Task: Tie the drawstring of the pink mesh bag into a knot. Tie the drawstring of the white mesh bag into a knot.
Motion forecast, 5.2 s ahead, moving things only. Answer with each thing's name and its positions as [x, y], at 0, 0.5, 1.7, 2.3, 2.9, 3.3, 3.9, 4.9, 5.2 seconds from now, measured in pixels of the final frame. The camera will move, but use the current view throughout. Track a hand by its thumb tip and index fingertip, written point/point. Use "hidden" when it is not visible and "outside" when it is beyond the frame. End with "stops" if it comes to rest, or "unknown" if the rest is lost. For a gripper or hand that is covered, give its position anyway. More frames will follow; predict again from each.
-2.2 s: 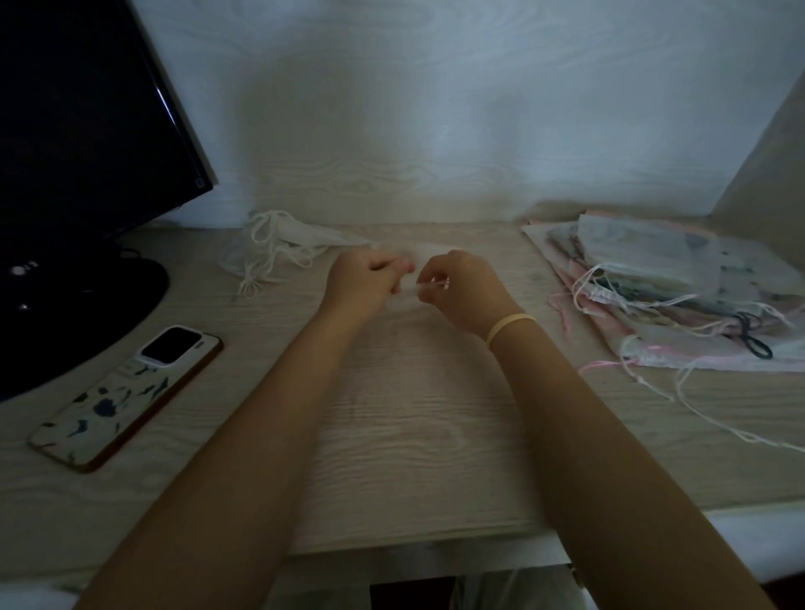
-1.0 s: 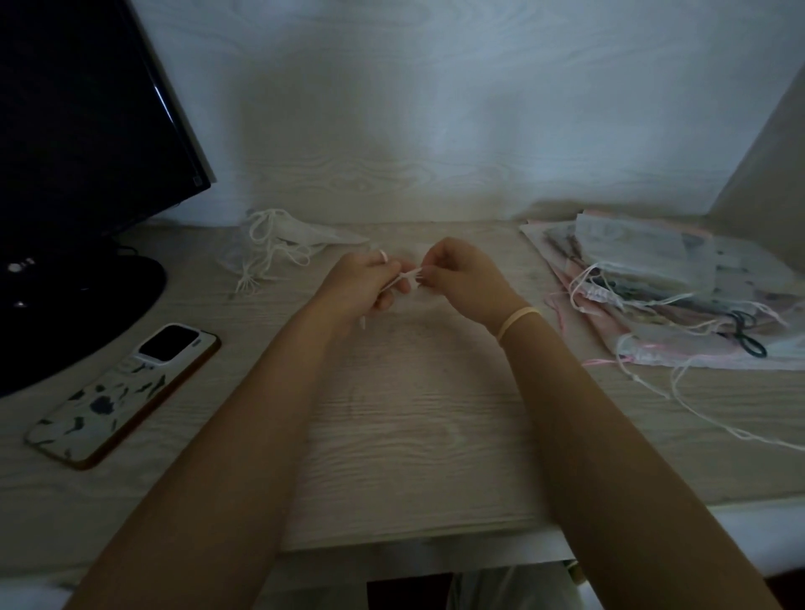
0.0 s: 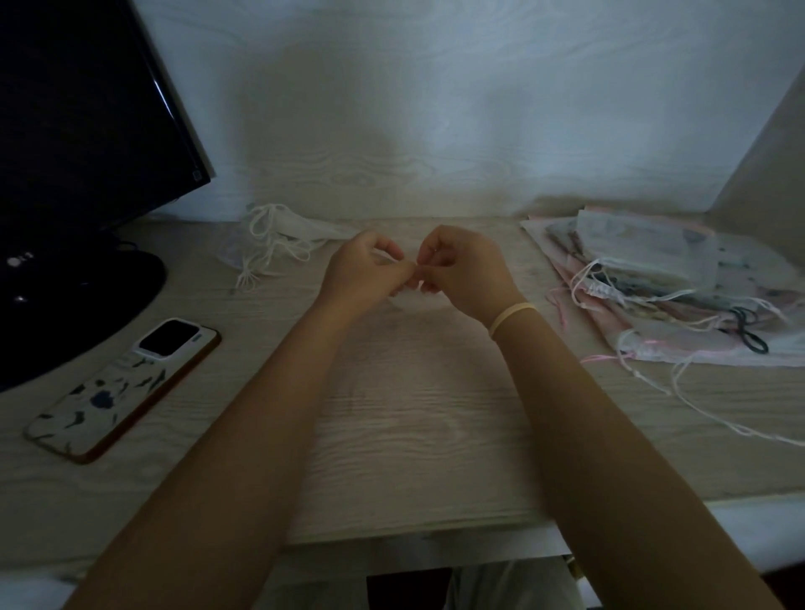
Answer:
translucent white mesh drawstring bag: [413, 287] [414, 288] [433, 280] [441, 282] [367, 195] [284, 209] [283, 199] stops
white mesh drawstring bag with faint print: [648, 249] [648, 249] [648, 249] [648, 249] [648, 249] [648, 249] [646, 237] [397, 243] [407, 244]
left hand: [414, 267]/[401, 258] [419, 279]/[410, 272] [430, 267]/[418, 265] [395, 282]/[378, 285] [343, 211]/[338, 212] [258, 219]/[254, 211] [547, 271]/[542, 285] [384, 256]/[394, 261] [381, 247]/[390, 254]
right hand: [415, 271]/[424, 263] [417, 275]/[422, 267] [424, 265]/[418, 266] [465, 256]/[457, 255] [386, 205]/[376, 218] [324, 208]/[317, 185] [628, 260]/[633, 242] [432, 264]/[428, 252] [449, 261]/[461, 236]

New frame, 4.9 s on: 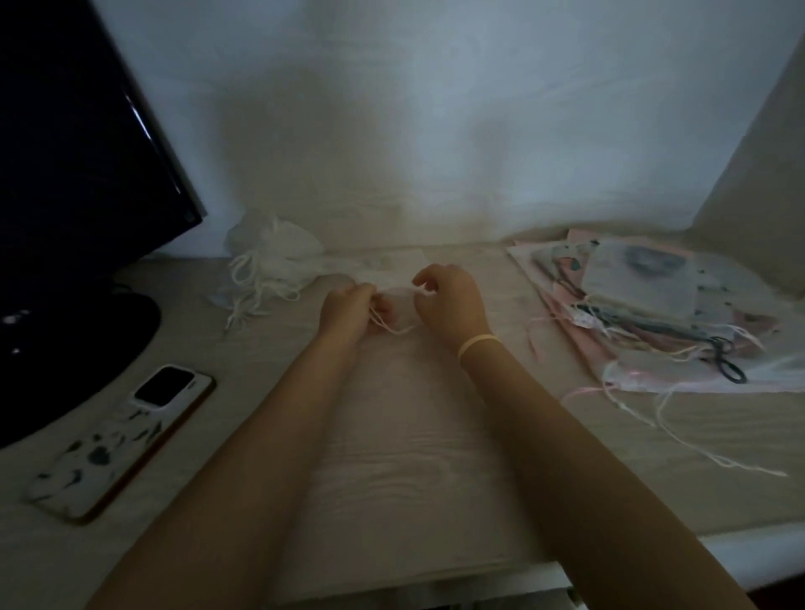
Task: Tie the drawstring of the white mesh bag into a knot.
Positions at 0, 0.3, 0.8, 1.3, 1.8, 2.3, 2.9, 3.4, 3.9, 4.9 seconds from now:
white mesh drawstring bag with faint print: [387, 274] [397, 275] [401, 281] [400, 287] [402, 293] [403, 305] [410, 305] [411, 302] [402, 295] [393, 290]
left hand: [374, 293]/[384, 298] [371, 285]/[380, 292] [375, 281]/[371, 315] [351, 287]/[355, 295] [386, 284]/[380, 308] [378, 288]/[374, 309] [398, 284]/[402, 300] [376, 293]/[388, 298] [371, 277]/[378, 284] [419, 308]/[428, 329]
right hand: [421, 299]/[417, 287] [438, 296]/[449, 270] [442, 295]/[441, 286] [451, 291]/[456, 315] [437, 258]/[433, 266] [420, 292]/[440, 305] [421, 279]/[419, 298] [410, 296]/[440, 286] [405, 331]/[410, 324] [425, 278]/[427, 252]

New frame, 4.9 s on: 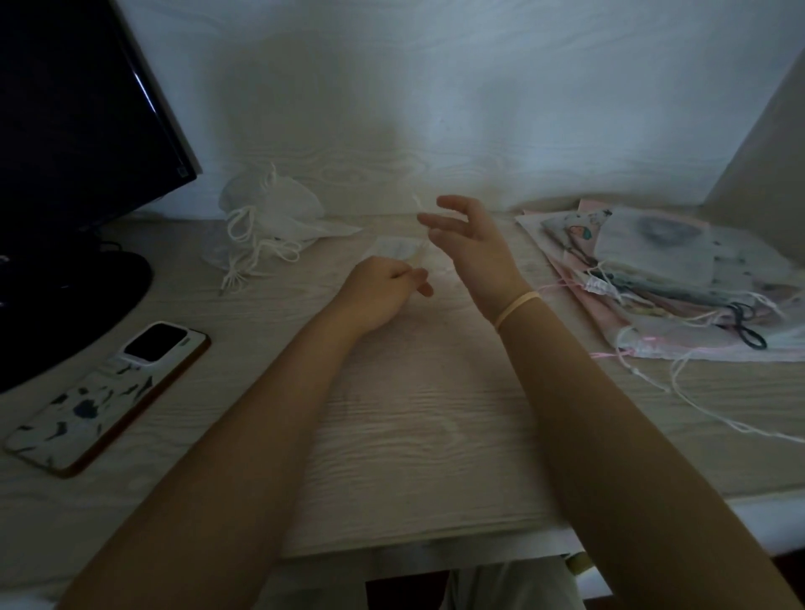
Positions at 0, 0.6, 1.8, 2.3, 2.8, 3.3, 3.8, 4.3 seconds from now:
white mesh drawstring bag with faint print: [398, 254] [406, 257] [404, 249] [404, 273] [406, 272] [412, 269] [407, 259] [398, 251]
left hand: [426, 267]/[434, 290] [407, 252]/[419, 272] [408, 253]/[418, 273] [394, 241]/[410, 252] [385, 234]/[402, 247] [347, 236]/[354, 251] [360, 237]/[361, 260] [378, 257]/[371, 253]
right hand: [433, 235]/[436, 208] [413, 253]/[416, 261] [417, 271]/[419, 258] [409, 272]/[401, 265] [430, 241]/[425, 259] [459, 232]/[480, 242] [428, 287]/[425, 269] [419, 268]/[418, 254]

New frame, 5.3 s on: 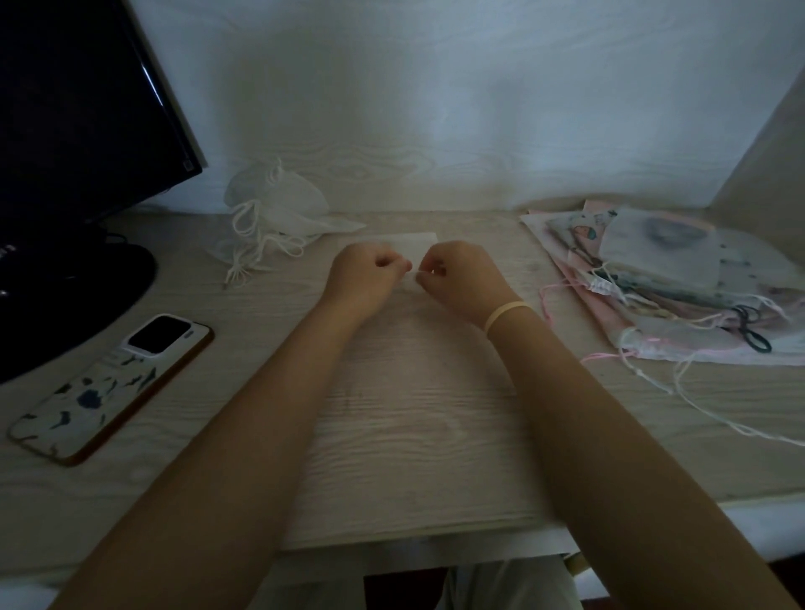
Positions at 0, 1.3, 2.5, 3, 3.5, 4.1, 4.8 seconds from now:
white mesh drawstring bag with faint print: [407, 249] [401, 250] [408, 257] [417, 260] [429, 292] [437, 279] [323, 166]
left hand: [407, 262]/[411, 264] [398, 259]/[396, 252] [412, 256]/[407, 261] [410, 262]/[408, 260] [419, 255]/[412, 255] [385, 261]/[382, 269] [347, 221]/[340, 210]
right hand: [420, 270]/[424, 273] [406, 277]/[416, 249] [417, 256]/[412, 253] [417, 260]/[416, 277] [418, 258]/[413, 259] [454, 243]/[453, 246] [382, 232]/[381, 186]

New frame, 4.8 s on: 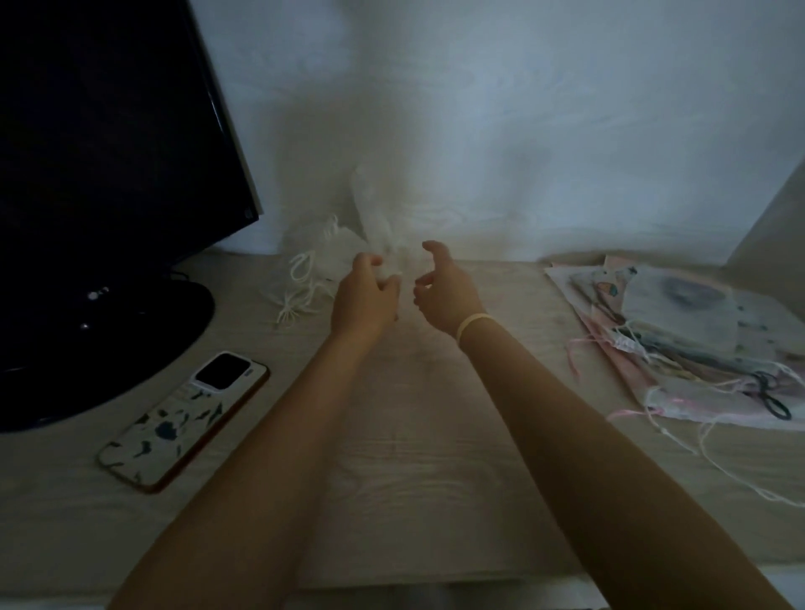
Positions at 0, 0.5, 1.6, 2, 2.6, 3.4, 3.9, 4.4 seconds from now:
white mesh drawstring bag with faint print: [375, 226] [373, 256] stops
white mesh drawstring bag with dark oval print: [680, 308] [718, 305] [479, 291] [477, 291] [472, 292] [472, 314] [466, 310] [473, 317]
left hand: [393, 275]/[385, 264] [546, 308]/[553, 314] [430, 300]/[440, 312] [430, 291]/[440, 301] [395, 288]/[394, 299] [450, 307]/[461, 328] [459, 288]/[473, 318] [462, 307]/[463, 317]
right hand: [423, 285]/[424, 244] [649, 317]/[652, 299] [485, 333]/[506, 309] [484, 305]/[497, 331] [523, 297]/[511, 312] [504, 283]/[501, 307] [459, 326]/[456, 305] [509, 292]/[496, 299]

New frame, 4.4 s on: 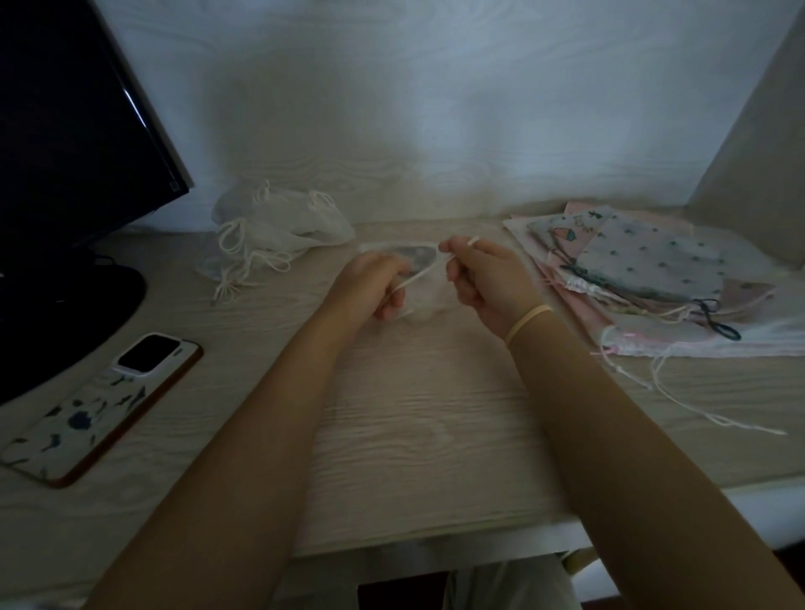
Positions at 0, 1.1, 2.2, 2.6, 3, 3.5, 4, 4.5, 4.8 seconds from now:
white mesh drawstring bag with dark oval print: [415, 270] [397, 255] [402, 252] [401, 253] [406, 256] [417, 262] [420, 272] [410, 267] [405, 268]
left hand: [406, 261]/[407, 272] [421, 274]/[422, 285] [396, 256]/[406, 262] [398, 257]/[411, 265] [409, 263]/[420, 273] [404, 255]/[416, 272] [392, 257]/[398, 271] [375, 254]/[381, 270] [362, 248]/[367, 262]
right hand: [455, 241]/[441, 249] [415, 265]/[417, 255] [410, 274]/[417, 283] [418, 269]/[421, 271] [412, 286]/[417, 267] [411, 290]/[403, 289] [447, 247]/[436, 260] [463, 239]/[485, 251] [425, 276]/[437, 275]

